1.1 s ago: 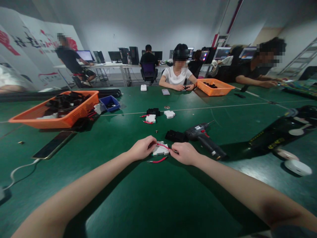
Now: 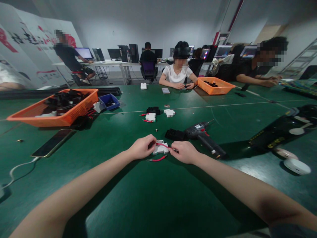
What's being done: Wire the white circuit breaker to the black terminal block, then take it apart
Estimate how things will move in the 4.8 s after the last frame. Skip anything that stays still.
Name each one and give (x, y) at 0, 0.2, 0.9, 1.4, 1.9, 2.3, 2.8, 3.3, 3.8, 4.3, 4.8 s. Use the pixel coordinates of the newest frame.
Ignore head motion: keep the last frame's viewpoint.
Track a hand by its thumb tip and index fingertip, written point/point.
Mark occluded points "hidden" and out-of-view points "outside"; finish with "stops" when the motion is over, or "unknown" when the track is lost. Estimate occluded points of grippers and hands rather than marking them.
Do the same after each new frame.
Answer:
short red wire: (163, 145) (164, 146) (163, 145) (167, 138) stops
short red wire: (158, 160) (158, 160) (158, 160) (158, 160) (160, 159) (166, 165) (166, 154) (169, 157) stops
left hand: (154, 146)/(156, 145) (154, 147)/(157, 144) (154, 145)/(156, 144) (155, 144)/(153, 142) (164, 163)/(162, 159) (165, 165)/(164, 164) (163, 155)/(162, 154) (167, 160)/(168, 157) stops
right hand: (170, 149)/(175, 153) (169, 149)/(175, 153) (169, 149)/(175, 153) (173, 144)/(177, 146) (169, 152)/(169, 145) (169, 153)/(167, 145) (168, 152)/(167, 145) (167, 158)/(163, 150) stops

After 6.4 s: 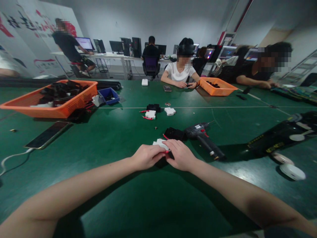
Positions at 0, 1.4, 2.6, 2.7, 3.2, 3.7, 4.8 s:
white circuit breaker with orange switch: (161, 144) (159, 149) (158, 152) (157, 152) (156, 155) stops
short red wire: (166, 153) (145, 152) (143, 153) (143, 153) (143, 156) (144, 156) hidden
left hand: (164, 155)/(166, 152) (140, 153)/(144, 150) (138, 155)/(143, 151) (138, 156)/(143, 151) (138, 158)/(144, 154) (141, 158)/(144, 155) (145, 159)/(147, 154)
right hand: (167, 155)/(161, 144) (164, 155)/(163, 144) (162, 155)/(161, 150) (162, 156)/(160, 150) (161, 157)/(160, 153) (161, 158)/(159, 153) (160, 160)/(158, 156)

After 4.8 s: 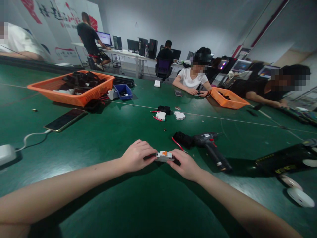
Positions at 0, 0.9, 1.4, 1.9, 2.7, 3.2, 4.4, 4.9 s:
white circuit breaker with orange switch: (165, 157) (162, 154) (161, 154) stops
black and red cordless drill: (209, 145) (210, 141) (234, 140) (224, 170) (203, 168) hidden (199, 170) (199, 171)
right hand: (169, 162)/(167, 158) (201, 147)/(208, 148) (225, 139)/(222, 142) (223, 174)/(202, 175) (201, 176)/(188, 173) unknown

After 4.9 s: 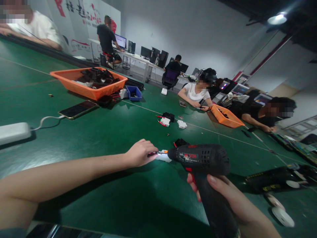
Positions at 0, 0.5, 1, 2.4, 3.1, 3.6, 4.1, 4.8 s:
short red wire: (178, 148) (178, 148) (178, 148) (180, 153) (179, 153) (179, 154) (179, 155) (183, 158)
black and red cordless drill: (205, 171) (217, 174) (221, 148) (219, 158) stops
right hand: (204, 173)/(189, 176) (213, 178)/(197, 171) (211, 151)/(214, 153) (188, 159)/(187, 160) (187, 158)/(186, 157) (188, 157)/(187, 155) (186, 159)/(185, 156) (190, 161)/(188, 161)

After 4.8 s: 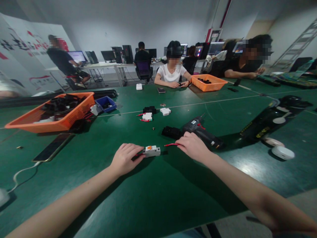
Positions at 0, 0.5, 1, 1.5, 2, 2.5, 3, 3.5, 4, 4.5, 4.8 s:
short red wire: (171, 145) (167, 149) stops
right hand: (178, 145)/(177, 146) (174, 148)/(172, 148) (174, 148)/(171, 148) (174, 149)/(171, 149) (174, 150)/(170, 149) (173, 150)/(170, 149) stops

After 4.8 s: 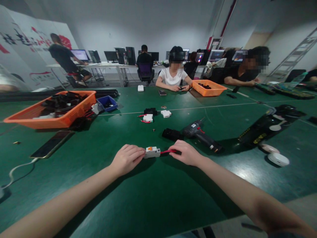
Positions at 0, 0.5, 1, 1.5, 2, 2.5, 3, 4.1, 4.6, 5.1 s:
black and red cordless drill: (199, 134) (193, 130) (194, 130) (205, 120) (199, 149) (197, 150) (193, 154) (190, 154) stops
right hand: (171, 153)/(169, 152) (188, 135)/(194, 126) (193, 137)/(199, 138) (203, 120)/(195, 124) (196, 148)/(193, 153) (192, 150)/(189, 157) (190, 150)/(186, 159) (187, 151)/(184, 160) stops

